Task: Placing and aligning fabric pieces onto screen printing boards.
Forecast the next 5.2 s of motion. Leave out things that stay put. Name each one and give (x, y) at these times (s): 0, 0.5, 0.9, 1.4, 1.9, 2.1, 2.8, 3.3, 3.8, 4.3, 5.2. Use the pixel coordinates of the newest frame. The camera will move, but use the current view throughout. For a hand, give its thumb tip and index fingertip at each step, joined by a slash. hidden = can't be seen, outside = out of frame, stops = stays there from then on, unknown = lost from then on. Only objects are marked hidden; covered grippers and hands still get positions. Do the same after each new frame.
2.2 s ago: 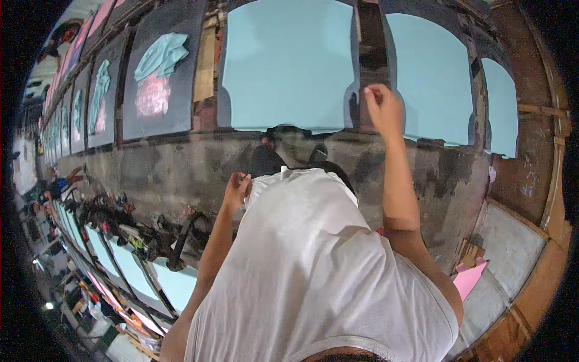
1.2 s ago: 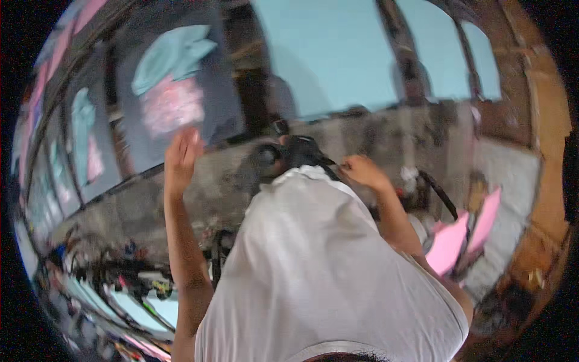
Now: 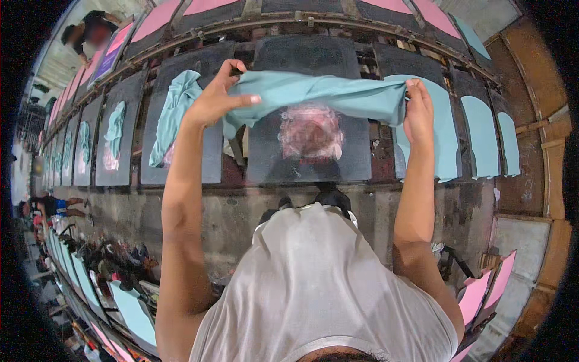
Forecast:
light teal fabric shirt panel: (318, 93) (314, 97) (292, 124) (314, 121) (312, 157) (316, 159) (285, 55) (169, 51) (236, 45) outside (307, 75)
left hand: (255, 87)/(244, 73) (248, 72)/(259, 80) (297, 110)/(292, 108) (240, 144)/(240, 130) (271, 207)/(260, 191) (285, 195)/(278, 185) (198, 36)/(199, 47) (70, 57)/(81, 54) outside outside (256, 112)/(262, 111)
right hand: (410, 81)/(407, 88) (389, 77)/(392, 84) (300, 117)/(302, 123) (381, 130)/(385, 128) (347, 199)/(346, 198) (354, 196)/(354, 196) (379, 38)/(375, 33) outside outside outside (357, 109)/(352, 107)

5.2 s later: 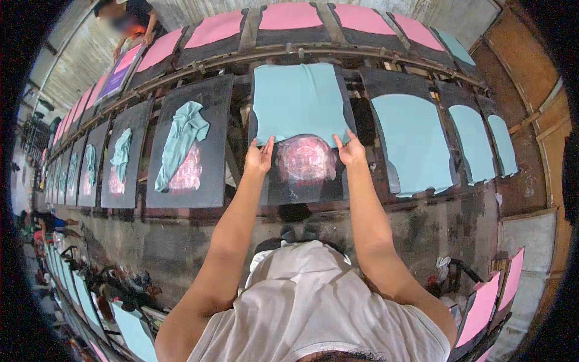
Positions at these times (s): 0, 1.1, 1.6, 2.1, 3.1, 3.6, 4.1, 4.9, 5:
light teal fabric shirt panel: (299, 102) (298, 116) (299, 117) (300, 123) (305, 153) (305, 157) (305, 160) (305, 164) (305, 165)
left hand: (255, 140)/(261, 139) (257, 165)/(260, 163) (258, 158)/(263, 156) (254, 171)/(262, 169) (258, 200)/(263, 200) (258, 205)/(262, 207) (260, 208)/(263, 210) stops
right hand: (348, 131)/(344, 129) (351, 160)/(345, 157) (351, 158)/(346, 155) (355, 173)/(347, 169) (360, 197)/(354, 195) (361, 201)/(355, 199) (363, 203)/(357, 202) (361, 207)/(356, 207) (361, 207)/(356, 207)

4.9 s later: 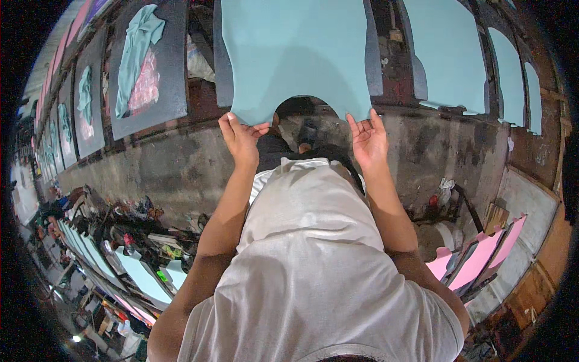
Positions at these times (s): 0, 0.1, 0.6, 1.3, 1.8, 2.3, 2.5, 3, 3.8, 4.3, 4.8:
light teal fabric shirt panel: (297, 48) (296, 49) (297, 46) (301, 43) (300, 43) (296, 47) (296, 48) (295, 40) (295, 40) (295, 40) (297, 33)
left hand: (232, 114)/(239, 114) (232, 115)/(239, 114) (234, 115)/(242, 116) (239, 112)/(247, 112) (237, 114)/(246, 114) (229, 118)/(238, 117) (228, 119)/(237, 117) (240, 152)/(236, 149) (253, 137)/(249, 129) (250, 112)/(246, 106) (254, 117)/(254, 119)
right hand: (374, 112)/(367, 110) (374, 112)/(367, 110) (373, 112)/(367, 112) (374, 110)/(367, 106) (373, 110)/(366, 106) (373, 116)/(364, 112) (375, 116)/(365, 112) (360, 149)/(357, 149) (362, 129)/(358, 128) (368, 106)/(364, 99) (371, 111)/(367, 106)

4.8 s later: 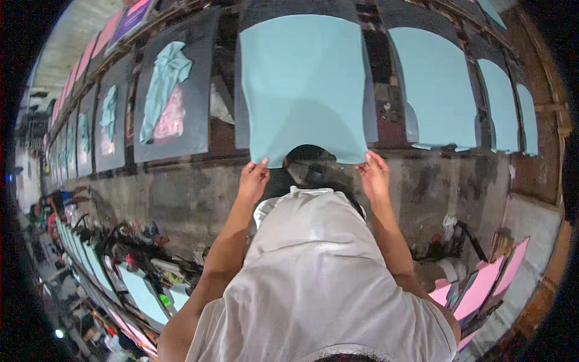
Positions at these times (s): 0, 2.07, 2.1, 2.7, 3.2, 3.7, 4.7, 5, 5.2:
light teal fabric shirt panel: (305, 86) (302, 79) (302, 79) (304, 79) (301, 83) (294, 75) stops
light teal fabric shirt panel: (166, 83) (166, 83) (166, 83) (166, 83) (166, 83) (166, 83) (148, 78) (151, 101) (169, 117)
left hand: (266, 160)/(265, 162) (249, 104)/(242, 100) (249, 103)/(241, 99) (244, 104)/(237, 98) (237, 115)/(236, 104) (177, 136)/(171, 131) (114, 114)/(114, 110) (129, 153)/(126, 144) (154, 179)/(152, 169)
right hand: (369, 156)/(365, 151) (358, 95)/(365, 92) (358, 94)/(366, 92) (370, 103)/(377, 95) (377, 111)/(378, 100) (343, 140)/(347, 137) (148, 78)/(145, 75) (170, 119)/(165, 111) (197, 166)/(198, 160)

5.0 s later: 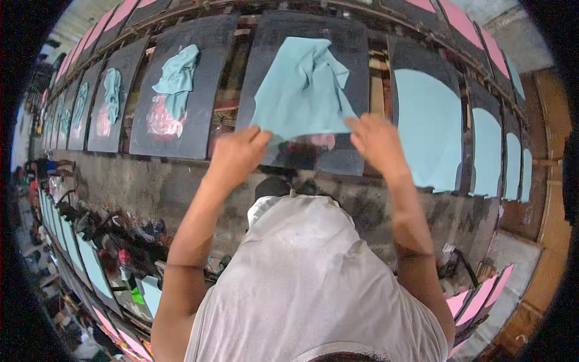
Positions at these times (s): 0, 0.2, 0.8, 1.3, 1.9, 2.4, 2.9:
light teal fabric shirt panel: (303, 92) (305, 117) (304, 117) (306, 117) (305, 103) (308, 52) (320, 4)
left hand: (263, 149)/(266, 136) (275, 188)/(277, 175) (269, 172)/(269, 170) (266, 176)/(266, 174) (197, 121)/(204, 115) outside (243, 10)/(248, 11)
right hand: (355, 133)/(352, 121) (345, 185)/(347, 180) (347, 188)/(349, 183) (351, 176)/(350, 168) (410, 163)/(399, 149) outside (385, 26)/(377, 22)

